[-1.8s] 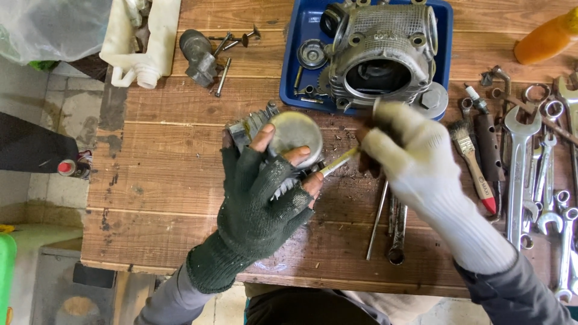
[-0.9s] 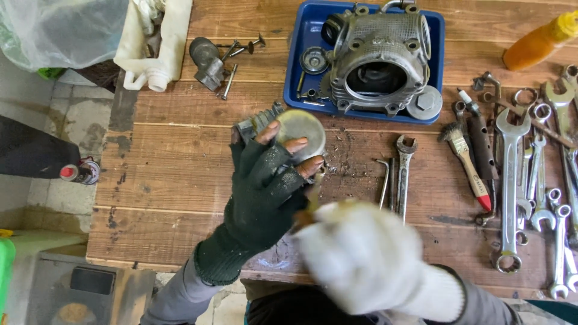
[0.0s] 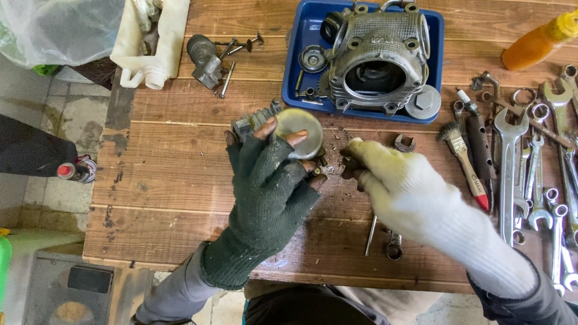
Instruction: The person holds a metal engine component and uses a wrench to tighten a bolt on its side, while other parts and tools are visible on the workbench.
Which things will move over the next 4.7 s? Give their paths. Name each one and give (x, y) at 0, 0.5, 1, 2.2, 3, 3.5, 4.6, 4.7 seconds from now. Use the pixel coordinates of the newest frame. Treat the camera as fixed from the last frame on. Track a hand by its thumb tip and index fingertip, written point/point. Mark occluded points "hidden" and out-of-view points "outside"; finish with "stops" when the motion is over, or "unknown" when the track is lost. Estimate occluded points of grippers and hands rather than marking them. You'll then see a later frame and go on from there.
small silver combination wrench: (341, 170) (344, 166) (336, 166) (354, 169) (336, 172) (335, 167) (332, 183) (333, 185)
left hand: (322, 175)/(307, 174) (315, 179)/(308, 174) (315, 176)/(305, 173) (324, 177)/(304, 178) (312, 180)/(300, 180) (311, 179)/(301, 182) (307, 177)/(310, 173) (307, 176)/(311, 171)
right hand: (367, 176)/(348, 144) (373, 166)/(349, 150) (352, 157)/(332, 153) (370, 183)/(353, 162) (353, 174)/(334, 169) (348, 161)/(331, 167) (339, 186)/(346, 194) (343, 188)/(346, 195)

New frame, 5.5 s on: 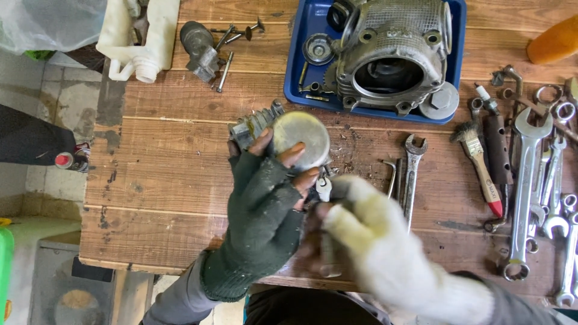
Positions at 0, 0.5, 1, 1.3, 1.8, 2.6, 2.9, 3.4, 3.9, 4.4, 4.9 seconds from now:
small silver combination wrench: (326, 212) (400, 201) (351, 151) (349, 157) (344, 214) (360, 175) (353, 163) (342, 216) (356, 187) (350, 173) (369, 191)
left hand: (303, 201)/(313, 175) (313, 191)/(317, 183) (309, 192)/(322, 177) (314, 192)/(323, 179) (314, 193)/(321, 181) (314, 192)/(320, 182) (319, 188)/(320, 179) (314, 193)/(322, 170) (313, 196)/(322, 177) (314, 190)/(319, 185) (316, 195)/(319, 173)
right hand: (325, 205)/(317, 200) (395, 213)/(386, 196) (362, 136)/(365, 112) (361, 145)/(364, 115) (357, 247)/(365, 214) (397, 174)/(370, 161) (384, 158)/(356, 147) (357, 239)/(344, 228) (381, 192)/(356, 177) (374, 173)/(354, 171) (388, 214)/(369, 198)

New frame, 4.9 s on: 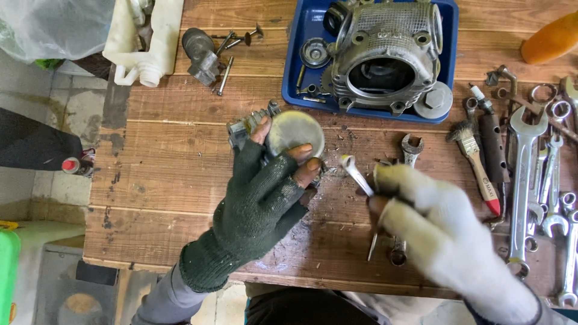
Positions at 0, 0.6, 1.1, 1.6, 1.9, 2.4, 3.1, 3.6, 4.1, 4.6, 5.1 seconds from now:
small silver combination wrench: (364, 184) (344, 173) (326, 213) (345, 188) (341, 173) (342, 181) (342, 190) (339, 192) (350, 191) (338, 181) (325, 212)
left hand: (312, 187)/(314, 164) (316, 179)/(306, 177) (309, 186)/(315, 172) (315, 184)/(316, 175) (314, 184)/(317, 176) (311, 186)/(314, 179) (314, 189)/(313, 177) (311, 191)/(313, 183) (309, 192)/(306, 177) (310, 190)/(316, 185) (312, 190)/(318, 184)
right hand: (382, 205)/(364, 191) (364, 173)/(346, 179) (346, 236)/(327, 231) (364, 189)/(355, 204) (358, 167)/(347, 171) (361, 182)/(349, 197) (361, 193)/(354, 209) (350, 200)/(347, 215) (366, 200)/(362, 213) (358, 178)/(354, 192) (339, 227)/(327, 230)

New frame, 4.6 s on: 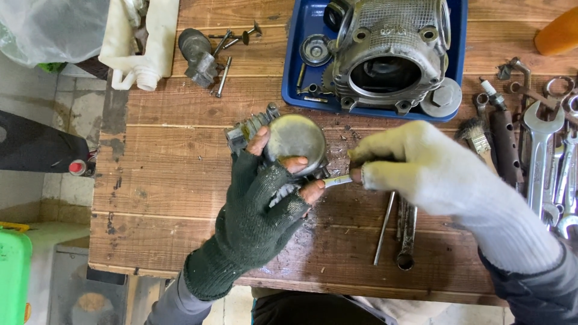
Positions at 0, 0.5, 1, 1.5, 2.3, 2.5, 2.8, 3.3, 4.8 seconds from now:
small silver combination wrench: (343, 180) (330, 212) (348, 188) (339, 169) (359, 184) (349, 187) (343, 178) (333, 210) (359, 197)
right hand: (364, 177)/(360, 191) (344, 227)/(333, 230) (368, 191)/(362, 207) (351, 158)/(354, 169) (378, 195)/(378, 217) (370, 187)/(370, 210) (360, 175)/(353, 180) (352, 232)/(341, 239) (371, 215)/(363, 229)

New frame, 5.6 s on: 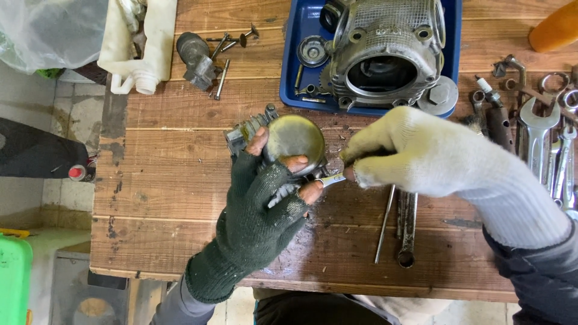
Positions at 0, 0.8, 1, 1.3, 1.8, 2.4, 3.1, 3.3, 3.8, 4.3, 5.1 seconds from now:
small silver combination wrench: (338, 178) (362, 197) (356, 183) (340, 183) (337, 183) (352, 189) (335, 184) (328, 208) (344, 186) (334, 179) (345, 189)
right hand: (357, 174)/(357, 191) (373, 217)/(361, 228) (379, 193)/(356, 181) (361, 187)/(348, 192) (360, 186)/(357, 205) (371, 193)/(353, 195) (354, 187)/(348, 205) (340, 226)/(333, 231) (364, 190)/(347, 195) (352, 179)/(346, 190) (366, 192)/(348, 199)

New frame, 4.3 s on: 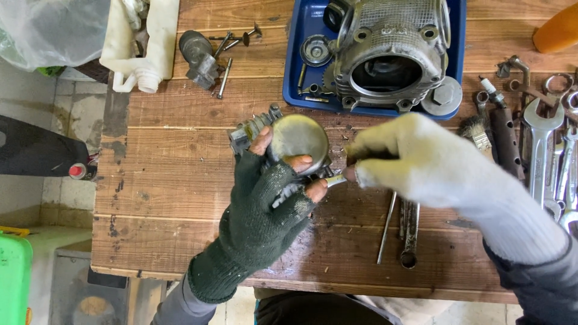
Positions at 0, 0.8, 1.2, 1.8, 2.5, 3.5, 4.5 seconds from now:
small silver combination wrench: (340, 179) (350, 189) (338, 178) (358, 194) (338, 178) (344, 183) (367, 202)
right hand: (357, 179)/(351, 191) (371, 193)/(353, 199) (355, 174)/(346, 177) (369, 213)/(362, 224) (356, 171)/(348, 174) (366, 187)/(351, 188) (393, 207)/(370, 198)

